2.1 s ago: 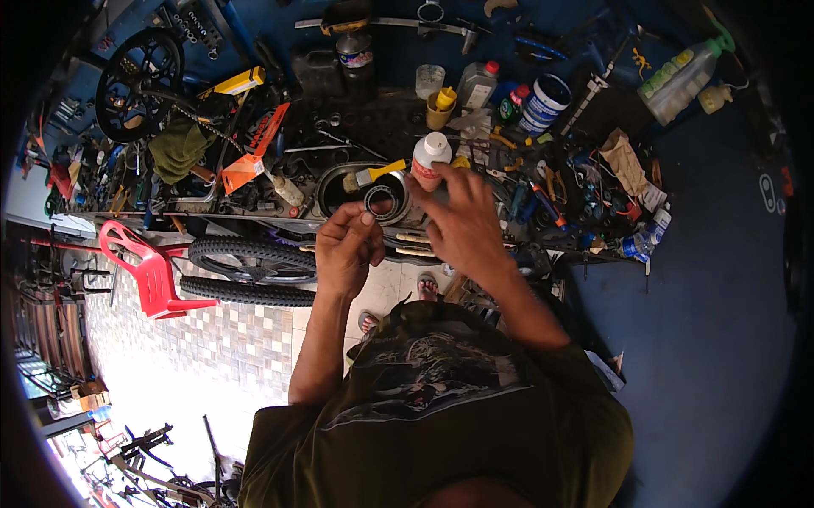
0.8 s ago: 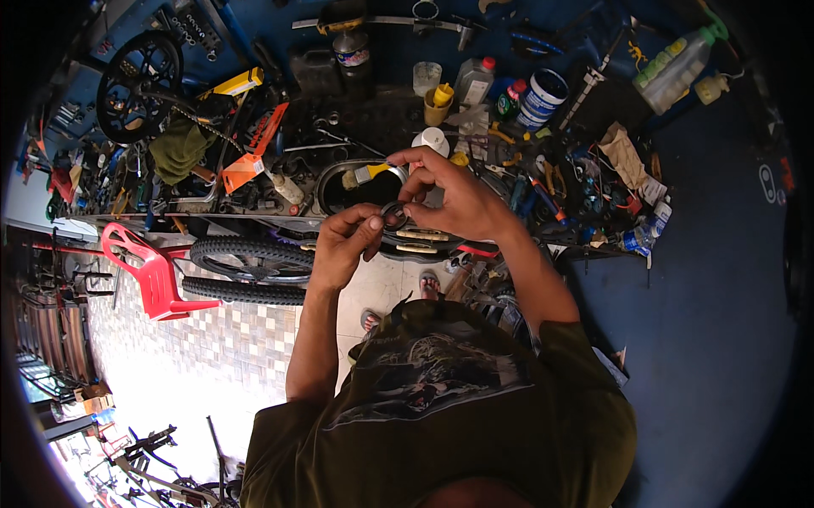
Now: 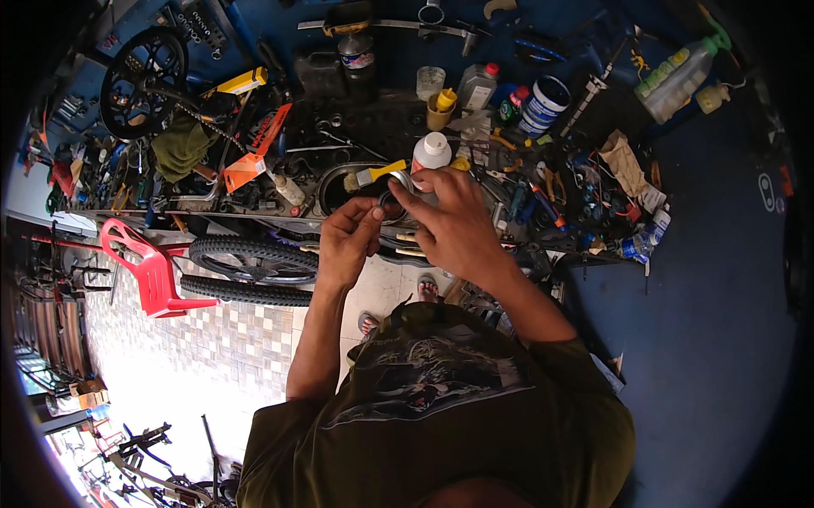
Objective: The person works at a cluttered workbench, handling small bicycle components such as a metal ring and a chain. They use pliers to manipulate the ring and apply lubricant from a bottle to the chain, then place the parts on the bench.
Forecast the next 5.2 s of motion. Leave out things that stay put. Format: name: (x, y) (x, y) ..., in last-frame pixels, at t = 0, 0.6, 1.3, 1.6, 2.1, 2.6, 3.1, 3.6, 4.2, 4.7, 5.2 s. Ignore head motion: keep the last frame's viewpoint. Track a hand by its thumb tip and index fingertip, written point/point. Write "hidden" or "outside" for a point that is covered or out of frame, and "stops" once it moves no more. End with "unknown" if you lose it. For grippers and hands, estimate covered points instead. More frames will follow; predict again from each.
metal bearing ring: (392, 204) (389, 200) (382, 202) (357, 190) (362, 186) (388, 205) (387, 208) (388, 219) (398, 238) (394, 229) (398, 227)
left hand: (377, 207)/(385, 205) (379, 207)/(381, 204) (369, 205)/(378, 204) (341, 198)/(354, 194) (341, 200)/(362, 187) (370, 213)/(379, 204) (372, 212)/(379, 207) (375, 217)/(380, 221) (387, 231)/(392, 239) (393, 239)/(394, 234) (383, 228)/(395, 231)
right hand: (429, 222)/(397, 184) (430, 219)/(405, 191) (429, 208)/(398, 174) (417, 246)/(400, 220) (384, 260)/(376, 247) (401, 204)/(407, 200) (397, 206)/(399, 203) (399, 222)/(404, 220) (400, 257)/(411, 253) (406, 233)/(405, 246) (413, 229)/(404, 240)

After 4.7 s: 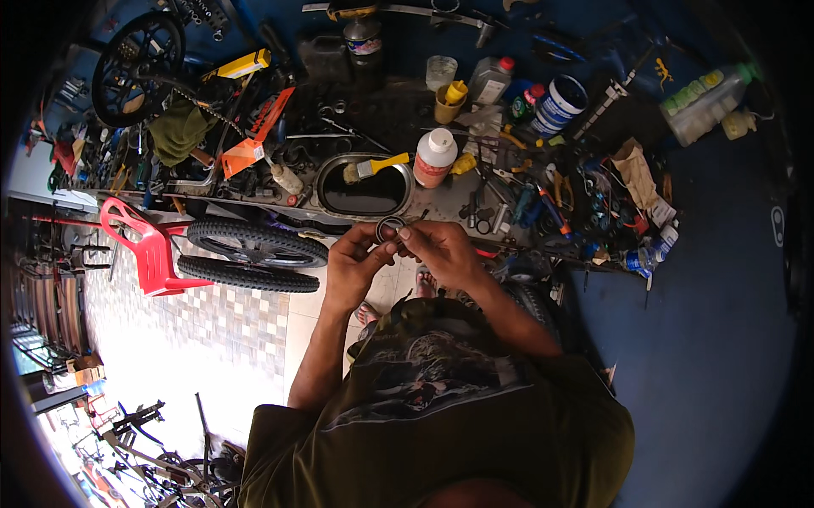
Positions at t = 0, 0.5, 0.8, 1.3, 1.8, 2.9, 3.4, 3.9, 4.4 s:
metal bearing ring: (390, 230) (395, 229) (371, 231) (382, 235) (400, 251) (403, 239) (448, 232) (471, 224) (460, 226)
left hand: (389, 241)/(390, 235) (379, 229)/(392, 233) (348, 237)/(360, 230) (364, 238)/(376, 232) (391, 267)/(399, 247) (377, 251)/(406, 233) (446, 257)/(437, 228) (462, 245)/(458, 217) (458, 240)/(455, 221)
right hand: (402, 235)/(401, 247) (410, 233)/(400, 242) (408, 236)/(407, 236) (403, 266)/(394, 220) (403, 263)/(399, 238) (416, 250)/(410, 218) (447, 211)/(439, 250) (466, 218)/(464, 214) (534, 159)/(530, 149)

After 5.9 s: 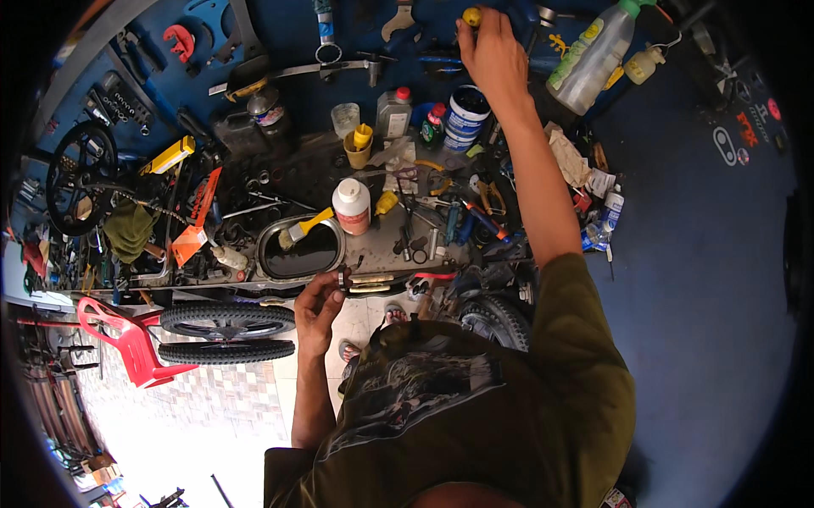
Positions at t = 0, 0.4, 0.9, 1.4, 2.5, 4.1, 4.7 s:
metal bearing ring: (343, 279) (325, 298) (335, 288) (344, 283) (358, 282) (352, 292) (356, 286)
clear plastic bag: (396, 154) (396, 154) (396, 154) (396, 154) (397, 153) (517, 158) (517, 158)
left hand: (340, 296)/(339, 275) (324, 312)/(324, 294) (329, 299)/(332, 284) (339, 293)/(340, 278) (354, 293)/(354, 279) (349, 305)/(350, 291) (353, 300)/(354, 285)
right hand: (459, 24)/(480, 13) (464, 25)/(475, 21) (456, 179)/(454, 171) (484, 175)/(478, 168) (415, 165)/(411, 140) (401, 222)/(407, 208) (439, 159)/(435, 151)

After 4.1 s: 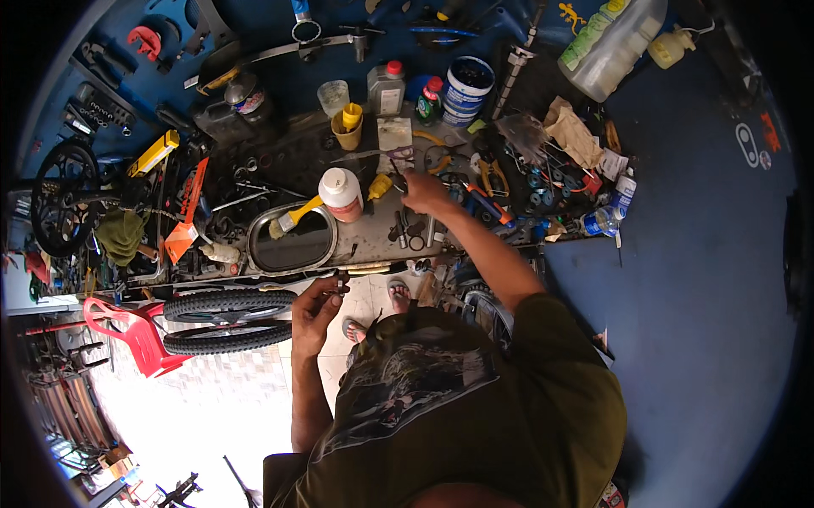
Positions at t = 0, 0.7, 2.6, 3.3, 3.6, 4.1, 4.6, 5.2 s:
metal bearing ring: (342, 283) (346, 276) (339, 294) (371, 246) (378, 251) (389, 244) stops
left hand: (339, 298)/(340, 282) (344, 292)/(344, 275) (334, 307)/(337, 291) (372, 253)/(367, 249) (380, 250)/(372, 250) (390, 249)/(387, 240) stops
right hand: (396, 200)/(403, 184) (435, 133)/(431, 124) (464, 155)/(467, 151) (580, 207)/(582, 206) (596, 213)/(600, 210) (552, 209)/(555, 197) (542, 196)/(550, 181) (554, 178)/(555, 172)

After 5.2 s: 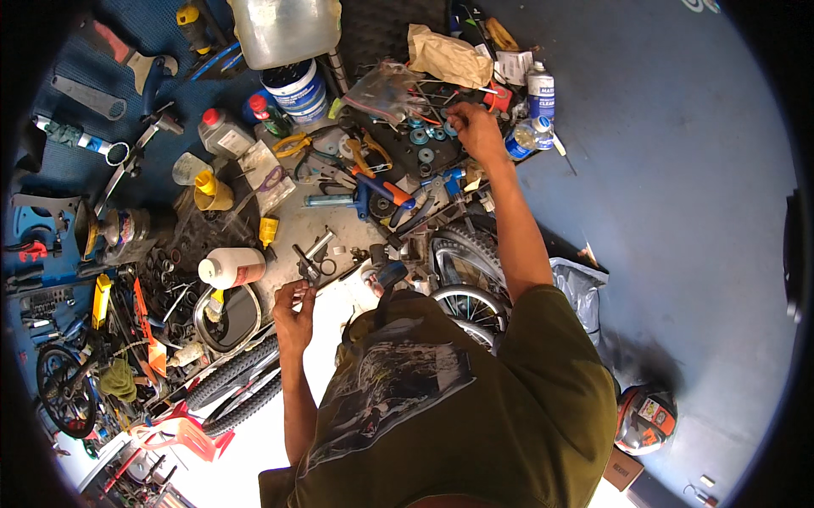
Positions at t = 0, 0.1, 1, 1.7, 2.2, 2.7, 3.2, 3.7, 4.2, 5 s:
clear plastic bag: (383, 91) (383, 91) (370, 85) (429, 48) (393, 53) hidden hidden hidden hidden hidden
crumpled brown paper bag: (450, 58) (450, 58) (450, 58) (450, 58) (424, 55) (442, 69) stops
left hand: (312, 290)/(306, 283) (311, 292)/(305, 285) (309, 298)/(303, 292) (305, 303)/(299, 299) (304, 298)/(296, 294) (302, 279)/(302, 269) (307, 275)/(302, 263) (241, 394)/(238, 394) (176, 430)/(175, 427) (162, 330)/(152, 317)
right hand: (452, 119)/(451, 112) (450, 118)/(449, 109) (384, 99)/(376, 81) (442, 31)/(436, 19) (400, 63)/(408, 37) (334, 167)/(321, 150) (267, 247)/(248, 239) (200, 415)/(186, 412) (202, 436)/(193, 431) (157, 294)/(153, 285)

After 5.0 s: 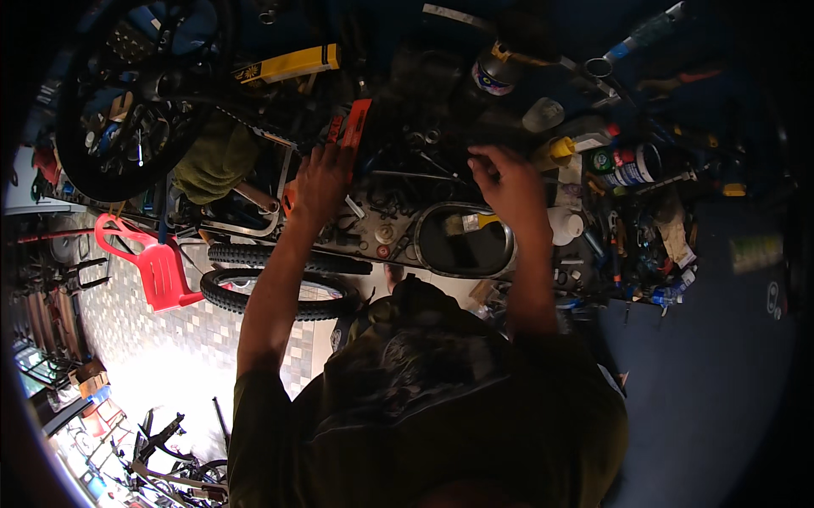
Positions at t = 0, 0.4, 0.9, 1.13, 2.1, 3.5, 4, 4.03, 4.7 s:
long orange cardboard tire label: (351, 126) (342, 75) (348, 122) stops
left hand: (341, 172)/(349, 149) (301, 150)/(302, 155) (343, 178)/(338, 159) (337, 168)/(324, 143) (350, 221)/(358, 208) (337, 222)/(338, 216) (345, 223)/(343, 213) (346, 223)/(345, 213) (333, 260)/(329, 254)
right hand: (472, 165)/(475, 153) (457, 176)/(460, 163) (362, 166)/(359, 147) (334, 155)/(329, 150) (396, 209)/(392, 200) (399, 163)/(401, 154) (401, 163)/(399, 155) (402, 164)/(400, 156) (364, 188)/(351, 173)

